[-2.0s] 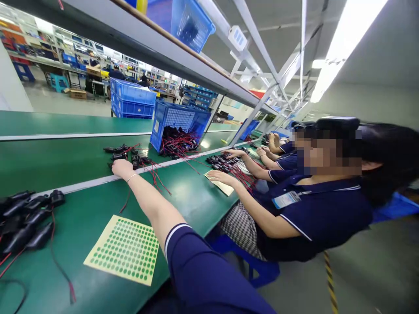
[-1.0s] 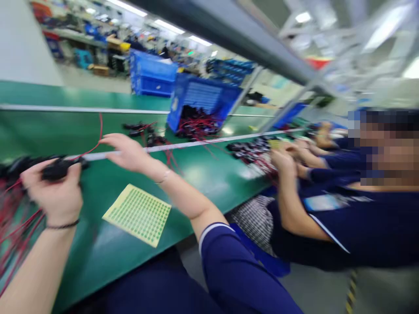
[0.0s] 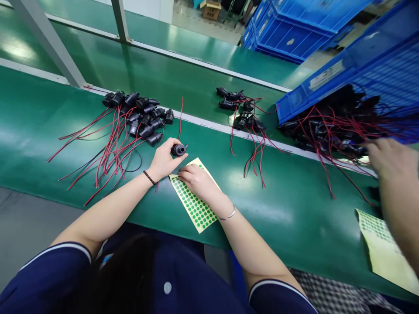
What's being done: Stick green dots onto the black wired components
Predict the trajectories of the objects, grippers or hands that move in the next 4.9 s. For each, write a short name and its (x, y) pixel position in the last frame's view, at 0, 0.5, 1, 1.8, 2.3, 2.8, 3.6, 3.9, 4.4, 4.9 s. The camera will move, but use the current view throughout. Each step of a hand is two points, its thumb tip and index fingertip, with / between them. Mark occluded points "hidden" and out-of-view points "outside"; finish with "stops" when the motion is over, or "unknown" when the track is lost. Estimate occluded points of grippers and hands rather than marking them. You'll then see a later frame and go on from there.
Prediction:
black component with red wires: (178, 150) (176, 150) (175, 151) (183, 163) (181, 160) (184, 165) stops
yellow sheet of green dot stickers: (198, 197) (202, 193) (202, 192) (207, 196) stops
left hand: (185, 154)/(181, 148) (185, 153)/(178, 147) (185, 154)/(177, 146) (189, 167)/(184, 160) (193, 165)/(183, 159) (186, 169)/(186, 161) (183, 170)/(187, 163) (184, 170)/(187, 163) (188, 170)/(186, 164) (190, 172)/(187, 165)
right hand: (178, 177)/(176, 177) (183, 181)/(174, 175) (183, 182)/(173, 178) (193, 166)/(192, 168) (193, 165)/(195, 167) (191, 170)/(194, 173) (188, 171)/(194, 167) (188, 173)/(193, 166) (194, 167)/(196, 163) (193, 169)/(191, 169)

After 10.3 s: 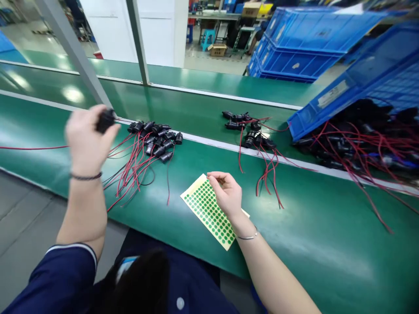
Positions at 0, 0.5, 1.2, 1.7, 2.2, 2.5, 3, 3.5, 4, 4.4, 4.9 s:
black component with red wires: (105, 120) (118, 137) (128, 150) stops
left hand: (122, 133)/(109, 115) (150, 133)/(149, 120) (191, 149)/(207, 154) (197, 150)/(210, 152) (184, 144)/(199, 142) (186, 150)/(208, 140) (193, 154)/(216, 137) (195, 150)/(208, 127) (199, 159)/(208, 143) (165, 166)/(178, 157) (200, 172)/(202, 155)
right hand: (209, 176)/(208, 175) (165, 189)/(162, 183) unknown

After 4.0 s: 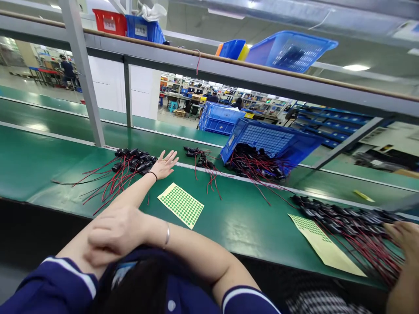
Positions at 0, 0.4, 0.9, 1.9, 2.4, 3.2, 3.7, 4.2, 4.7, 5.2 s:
black component with red wires: hidden hidden hidden (158, 163) (160, 169) (170, 175) (171, 181) (171, 180) (173, 186) (173, 187)
yellow sheet of green dot stickers: (181, 205) (181, 205) (181, 205) (181, 205) (184, 208) (185, 214) stops
left hand: (172, 170)/(177, 159) (148, 177)/(157, 171) (173, 178)/(174, 167) (166, 163)/(158, 162) (168, 168)/(162, 166) (174, 179)/(172, 171) (176, 183)/(172, 177) (178, 183)/(173, 176) (174, 188)/(175, 181) (174, 189)/(176, 182)
right hand: (82, 262)/(100, 244) (189, 169)/(190, 172) (203, 157)/(206, 155) (184, 176)/(183, 175) (164, 199)/(163, 197) (174, 184)/(174, 187) (177, 181)/(177, 183) (178, 181)/(179, 184) (177, 180)/(178, 185) (177, 184)/(179, 186)

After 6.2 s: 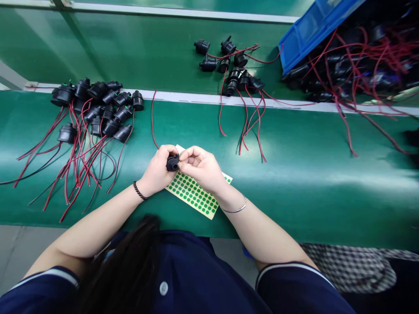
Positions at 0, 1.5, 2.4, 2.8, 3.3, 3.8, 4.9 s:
left hand: (175, 165)/(176, 155) (181, 165)/(175, 154) (183, 168)/(176, 156) (183, 167)/(176, 155) (181, 165)/(174, 153) (177, 165)/(173, 152) (175, 162)/(175, 161)
right hand: (174, 167)/(182, 160) (178, 160)/(176, 161) (178, 159)/(178, 160) (178, 159)/(177, 160) (177, 161)/(176, 162) (175, 163)/(177, 164) (174, 169)/(177, 167)

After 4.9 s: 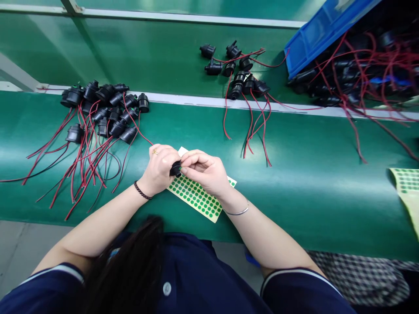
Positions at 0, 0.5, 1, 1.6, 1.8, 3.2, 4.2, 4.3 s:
black component with red wires: (175, 168) (169, 160) outside hidden hidden hidden hidden hidden
black component with red wires: hidden hidden hidden hidden hidden (143, 137) (152, 142) (153, 142)
yellow sheet of green dot stickers: (202, 189) (202, 189) (202, 189) (202, 189) (202, 189) (196, 186) (194, 179) (193, 178)
green dot sticker: hidden (175, 161) outside hidden hidden hidden hidden hidden
left hand: (179, 163)/(180, 163) (179, 161)/(174, 151) outside (125, 116)/(111, 96) (154, 136)/(149, 114) (157, 140)/(142, 131) (164, 148)/(153, 136) (162, 149)/(155, 136)
right hand: (180, 170)/(183, 169) (188, 158)/(183, 161) (189, 151)/(187, 154) (215, 120)/(216, 119) (222, 107)/(227, 109) (164, 185)/(162, 180) (170, 189)/(158, 187) (170, 191)/(156, 188)

